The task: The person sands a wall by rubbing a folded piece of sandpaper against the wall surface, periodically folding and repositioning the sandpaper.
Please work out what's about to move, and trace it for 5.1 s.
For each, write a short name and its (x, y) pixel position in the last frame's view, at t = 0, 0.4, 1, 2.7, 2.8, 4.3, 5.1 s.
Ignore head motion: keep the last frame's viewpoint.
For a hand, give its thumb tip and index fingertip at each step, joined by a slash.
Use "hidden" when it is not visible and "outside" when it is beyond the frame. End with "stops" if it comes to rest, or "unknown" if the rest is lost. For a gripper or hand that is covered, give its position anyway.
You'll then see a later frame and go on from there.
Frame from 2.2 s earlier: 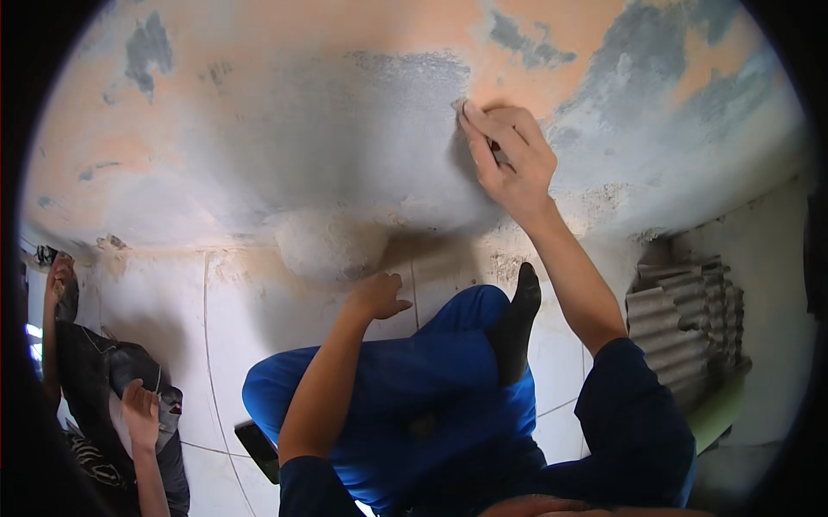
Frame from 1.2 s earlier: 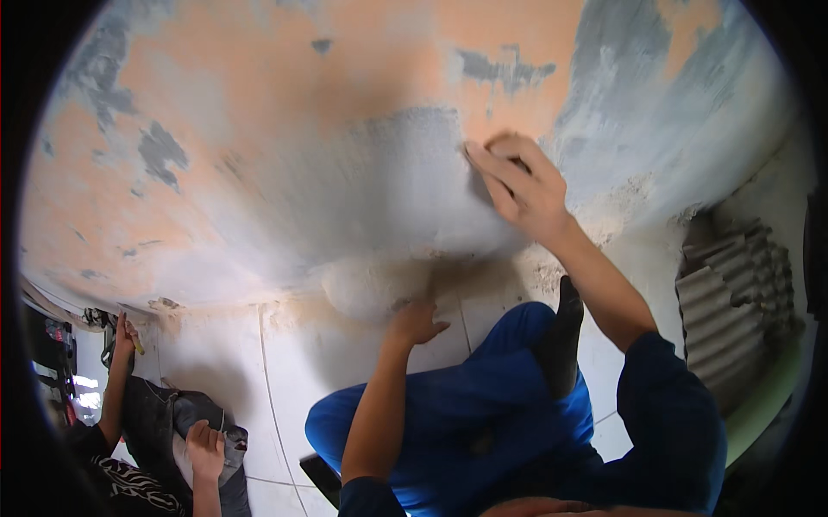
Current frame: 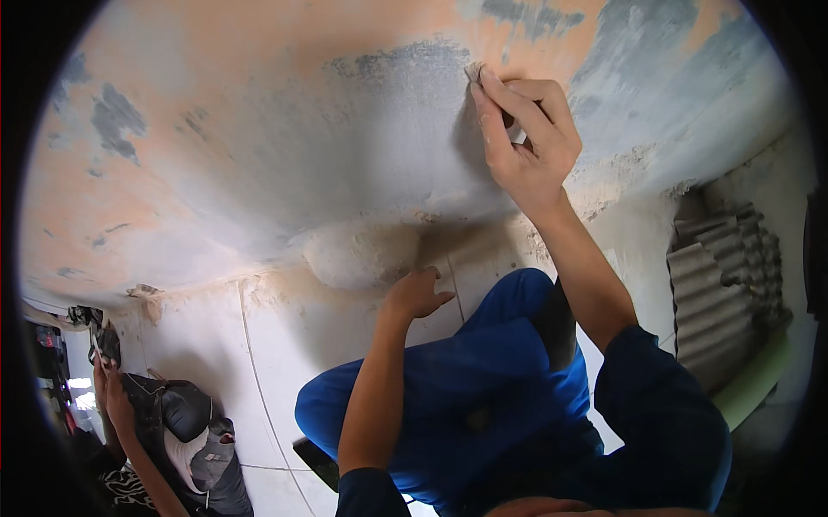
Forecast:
folded piece of sandpaper: (475, 75) (466, 73) (479, 136) (469, 99) (475, 84) (496, 146) (512, 119)
left hand: (451, 296)/(433, 278) (451, 303)/(434, 284) (447, 300)/(430, 282) (450, 299)/(431, 279) (453, 302)/(434, 283) (462, 306)/(445, 290) (458, 298)/(442, 281)
right hand: (483, 100)/(486, 83) (480, 98)/(480, 77) (482, 143)/(482, 129) (477, 132)/(476, 119) (484, 125)/(483, 111) (504, 148)/(505, 137) (533, 124)/(513, 112)

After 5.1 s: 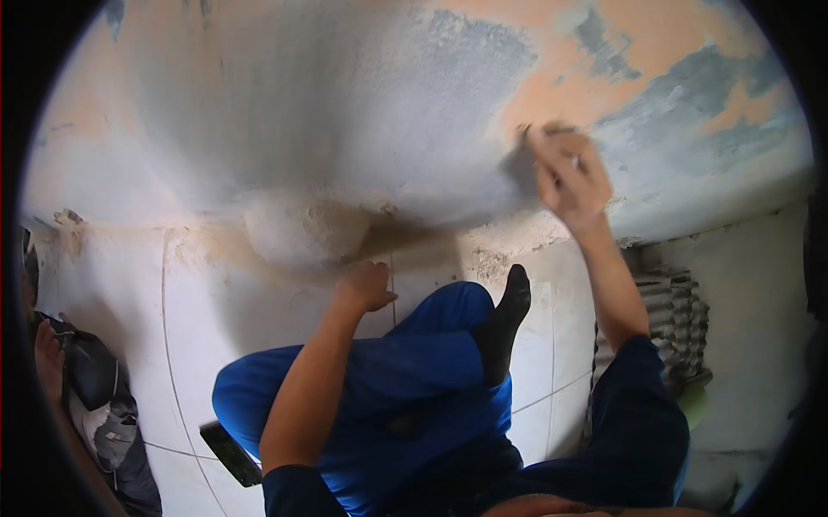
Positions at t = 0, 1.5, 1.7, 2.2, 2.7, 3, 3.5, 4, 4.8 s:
folded piece of sandpaper: (525, 134) (508, 144) (499, 158) (547, 103) (408, 238) (383, 241) (376, 243) (373, 243) (390, 265)
left hand: (396, 299)/(380, 277) (390, 300)/(372, 278) (387, 297)/(370, 273) (375, 302)/(355, 280) (388, 290)/(377, 254) (393, 284)/(386, 243) (380, 253)/(371, 236) (374, 255)/(362, 239) (377, 264)/(359, 238)
right hand: (541, 146)/(534, 129) (531, 159)/(516, 144) (517, 171)/(505, 153) (543, 133)/(556, 110) (411, 239)/(411, 231) (384, 236)/(379, 238) (384, 235)/(385, 218) (382, 252)/(389, 210) (387, 245)/(387, 233)

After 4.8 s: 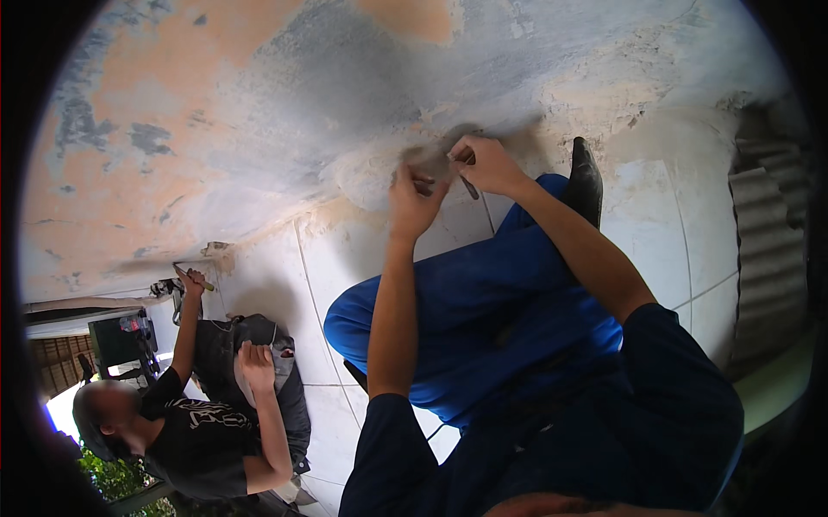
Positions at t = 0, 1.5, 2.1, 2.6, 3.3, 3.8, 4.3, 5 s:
folded piece of sandpaper: (466, 181) (472, 184) (460, 170) (448, 137) (465, 132) (454, 129) (456, 135) (464, 136)
left hand: (450, 183)/(427, 167) (460, 193)/(419, 149) (456, 189)/(438, 157) (470, 214)/(451, 198) (473, 214)/(453, 196) (473, 214)/(454, 197) (475, 219)/(455, 203) (478, 219)/(460, 201)
right hand: (454, 164)/(453, 155) (463, 179)/(465, 172) (457, 165)/(461, 157) (466, 145)/(472, 141) (480, 133)/(489, 130) (470, 131)/(482, 129) (477, 134)/(488, 132) (475, 137)/(485, 136)

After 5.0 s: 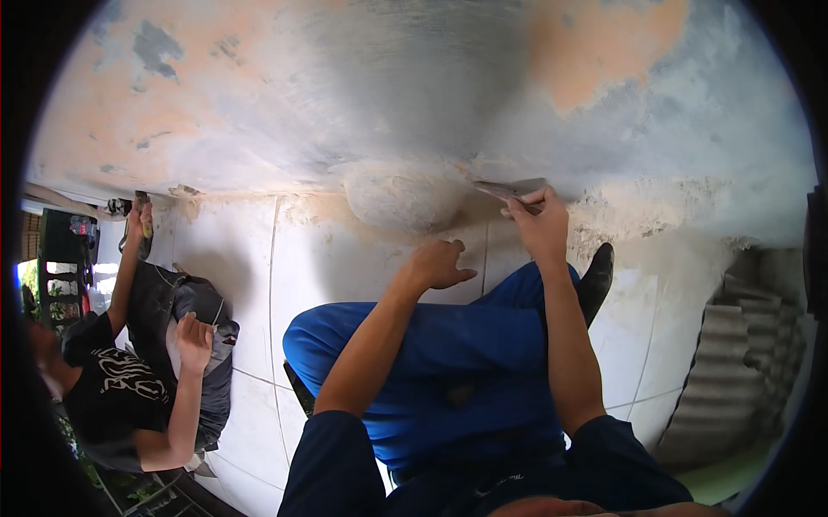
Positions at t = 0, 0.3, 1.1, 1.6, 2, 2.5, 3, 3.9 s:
folded piece of sandpaper: (499, 193) (496, 190) (446, 182) (457, 184) (451, 182) (456, 185) (450, 196) (469, 132)
left hand: (473, 275)/(459, 248) (475, 275)/(460, 251) (472, 271)/(460, 245) (476, 273)/(463, 248) (477, 276)/(465, 250) (471, 276)/(456, 251) (470, 257)/(460, 239) (457, 126)/(439, 102)
right hand: (510, 199)/(521, 202) (507, 200)/(517, 203) (468, 195)/(478, 198) (477, 196)/(489, 199) (471, 190)/(483, 193) (462, 190)/(473, 193) (465, 208)/(467, 202) (445, 226)/(467, 198)

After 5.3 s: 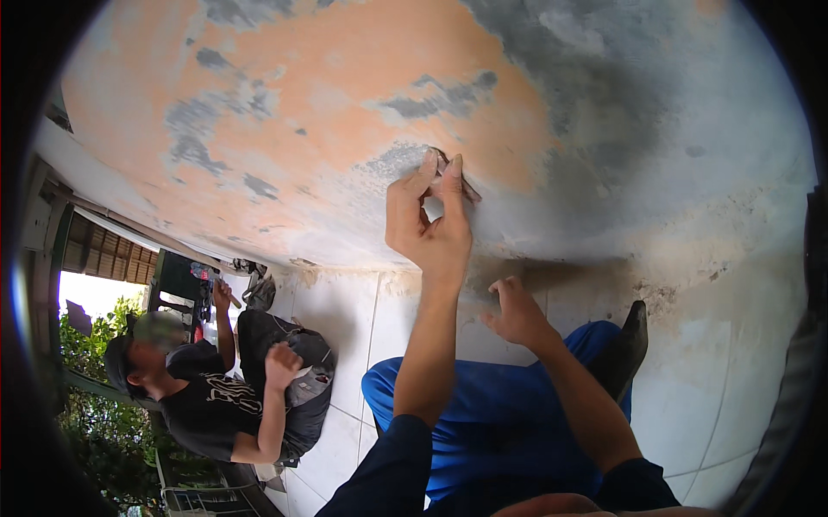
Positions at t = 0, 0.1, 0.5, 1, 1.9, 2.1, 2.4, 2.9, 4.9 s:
folded piece of sandpaper: (458, 178) (450, 171) (469, 191) (470, 192) (445, 174) (458, 180) (468, 190) (470, 195) (454, 184)
left hand: (444, 169)/(428, 158) (439, 160)/(427, 149) (458, 184)/(439, 171) (456, 185)/(441, 172) (433, 162)/(411, 148) (441, 173)/(426, 158) (446, 185)/(433, 175) (455, 187)/(441, 175) (441, 173)/(424, 162)
right hand: (483, 318)/(496, 288) (481, 319)/(495, 289) (480, 325)/(490, 298) (480, 327)/(491, 299) (478, 327)/(490, 298) (479, 333)/(491, 304) (480, 331)/(492, 300) (480, 334)/(491, 303) (475, 334)/(487, 303)

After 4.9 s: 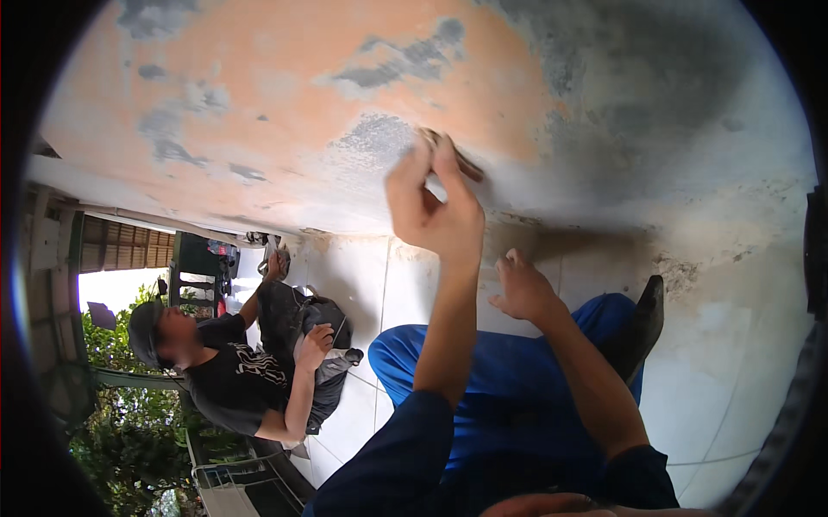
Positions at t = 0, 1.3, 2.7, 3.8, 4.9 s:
folded piece of sandpaper: (457, 156) (469, 166) (492, 268) (533, 244) (530, 248)
left hand: (443, 145)/(421, 134) (451, 158)/(439, 147) (483, 250)/(484, 235) (538, 272)/(541, 265) (536, 272)/(534, 271)
right hand: (491, 304)/(504, 272) (498, 301)/(511, 270) (524, 269)/(526, 259) (537, 255)/(549, 256) (527, 255)/(544, 232)

